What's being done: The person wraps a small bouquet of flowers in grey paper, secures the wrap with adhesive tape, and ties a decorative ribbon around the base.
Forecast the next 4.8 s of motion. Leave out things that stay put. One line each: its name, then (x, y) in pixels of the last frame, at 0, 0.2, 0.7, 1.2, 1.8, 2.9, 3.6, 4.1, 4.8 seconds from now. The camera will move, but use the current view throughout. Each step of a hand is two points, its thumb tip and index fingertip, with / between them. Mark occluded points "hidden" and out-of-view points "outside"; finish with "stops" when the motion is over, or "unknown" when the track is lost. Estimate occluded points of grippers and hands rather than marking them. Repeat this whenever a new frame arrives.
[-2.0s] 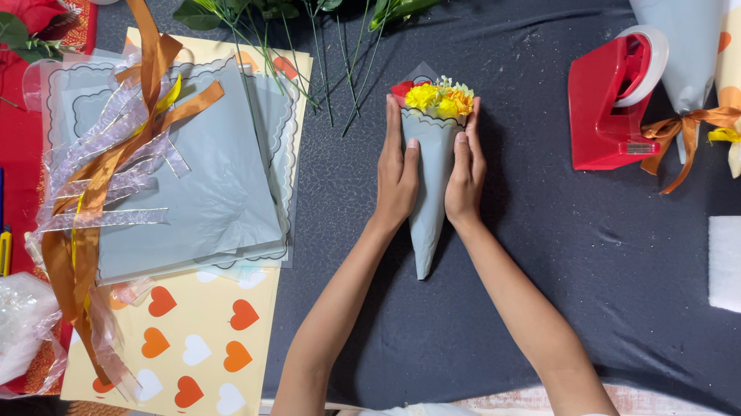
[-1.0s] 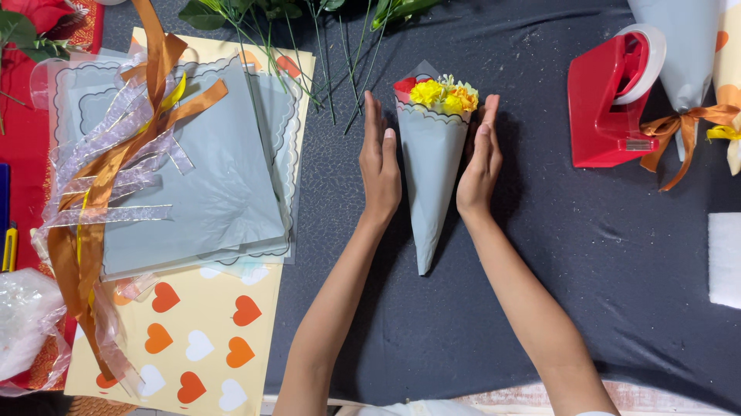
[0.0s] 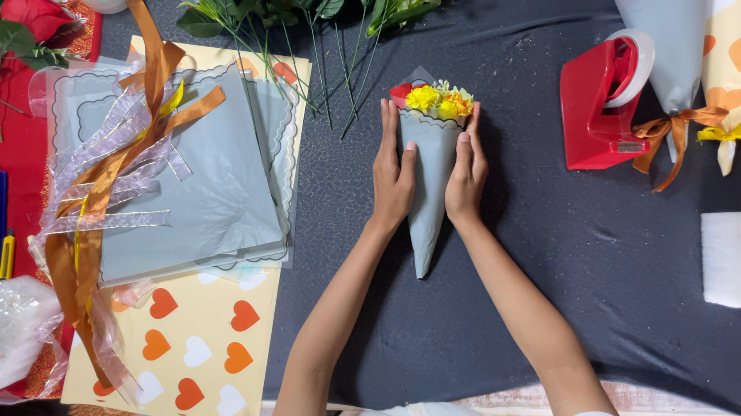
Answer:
flower bouquet in grey paper cone: (431, 162) (430, 162) (431, 162) (432, 161) (435, 161) (508, 175) stops
sheer lilac ribbon: (101, 221) (101, 221) (101, 221) (101, 221) (101, 221) (101, 221) (101, 221) (152, 120) (129, 116)
left hand: (409, 143)/(391, 102) (405, 142)/(388, 101) (406, 139)/(390, 99) (409, 139)/(395, 98) (408, 140)/(393, 99) (255, 169)/(275, 156) (139, 157)/(136, 129) (133, 120)/(136, 112) (100, 119)/(123, 91)
right hand: (464, 136)/(475, 106) (467, 136)/(477, 106) (464, 136)/(474, 106) (462, 137)/(470, 106) (465, 135)/(473, 105) (527, 127)/(503, 122) (607, 151)/(583, 141) (638, 164)/(613, 153) (659, 181)/(635, 167)

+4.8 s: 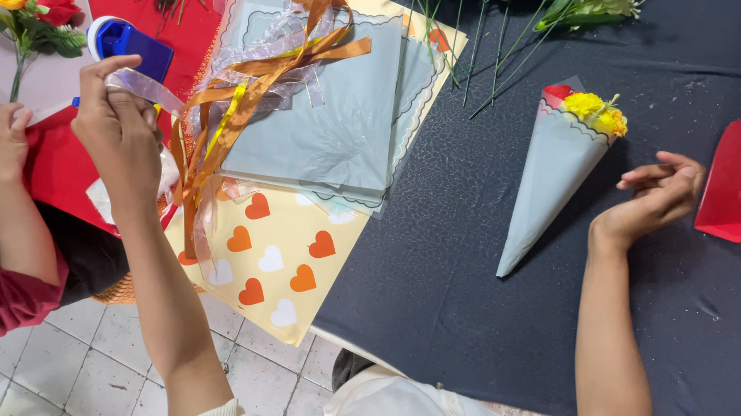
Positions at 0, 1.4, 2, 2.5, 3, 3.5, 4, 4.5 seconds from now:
flower bouquet in grey paper cone: (559, 166) (559, 166) (444, 115) (439, 147) stops
sheer lilac ribbon: (145, 88) (390, 263) (399, 239) (405, 235) (410, 232) (422, 218) (422, 211) (417, 211)
left hand: (113, 92)/(137, 63) (394, 276)/(405, 261) (411, 263)/(431, 247) (377, 260)/(383, 233) (376, 239)/(385, 231) (401, 217)/(377, 192) (412, 221)/(424, 199) (439, 248)/(440, 237)
right hand: (686, 177)/(660, 162) (479, 266)/(469, 221) (443, 234)/(435, 210) (462, 264)/(453, 240) (493, 237)/(485, 225) (492, 219)/(482, 204) (463, 219)/(448, 214) (421, 233)/(419, 198)

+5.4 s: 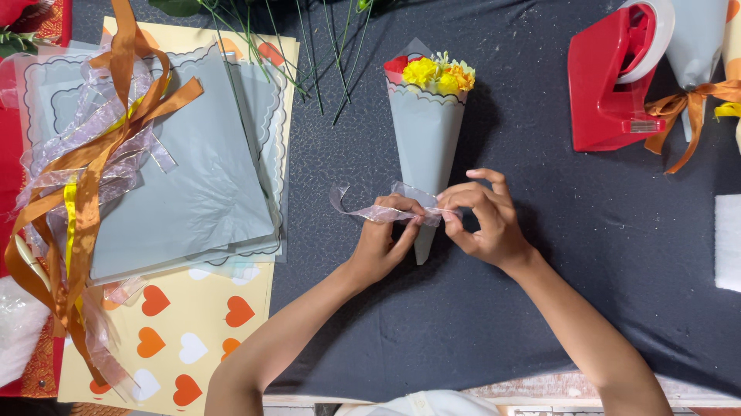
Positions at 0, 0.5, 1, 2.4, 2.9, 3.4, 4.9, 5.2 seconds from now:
sheer lilac ribbon: (421, 210) (415, 213) (422, 212) (420, 210) (422, 217) (435, 225) (415, 224) (422, 221)
left hand: (419, 219)/(420, 215) (410, 208)/(407, 202) (415, 218)/(418, 215) (409, 212)/(409, 218) (418, 233)/(417, 227) (405, 254)/(401, 248) (337, 231)/(354, 259) (418, 240)/(422, 211)
right hand: (444, 210)/(447, 212) (423, 235)/(426, 228) (427, 225)/(435, 208) (440, 201)/(428, 202) (474, 204)/(475, 202) (496, 206)/(495, 201) (458, 227)/(446, 209) (436, 228)/(431, 211)

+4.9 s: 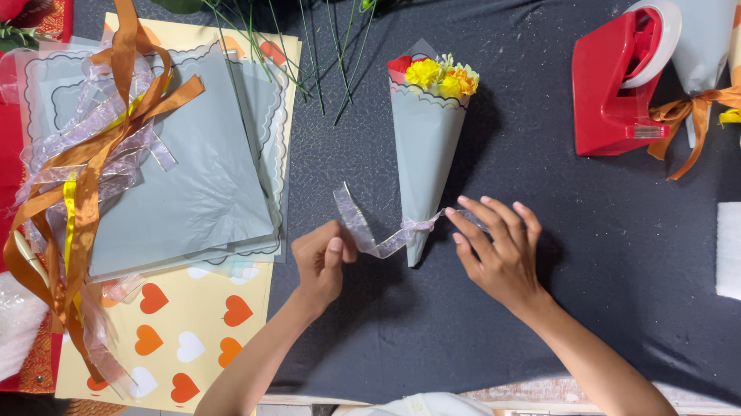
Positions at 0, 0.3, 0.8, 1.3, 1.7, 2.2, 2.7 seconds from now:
left hand: (336, 234)/(353, 262) (418, 243)/(422, 215) (417, 238)/(412, 226) (410, 238)/(401, 230) (404, 238)/(394, 235) (398, 234)/(378, 241) (393, 228)/(374, 236)
right hand: (458, 232)/(447, 213) (436, 231)/(431, 215) (433, 230)/(436, 229) (438, 232)/(445, 235) (441, 234)/(450, 228) (444, 230)/(456, 231) (454, 225)/(471, 230)

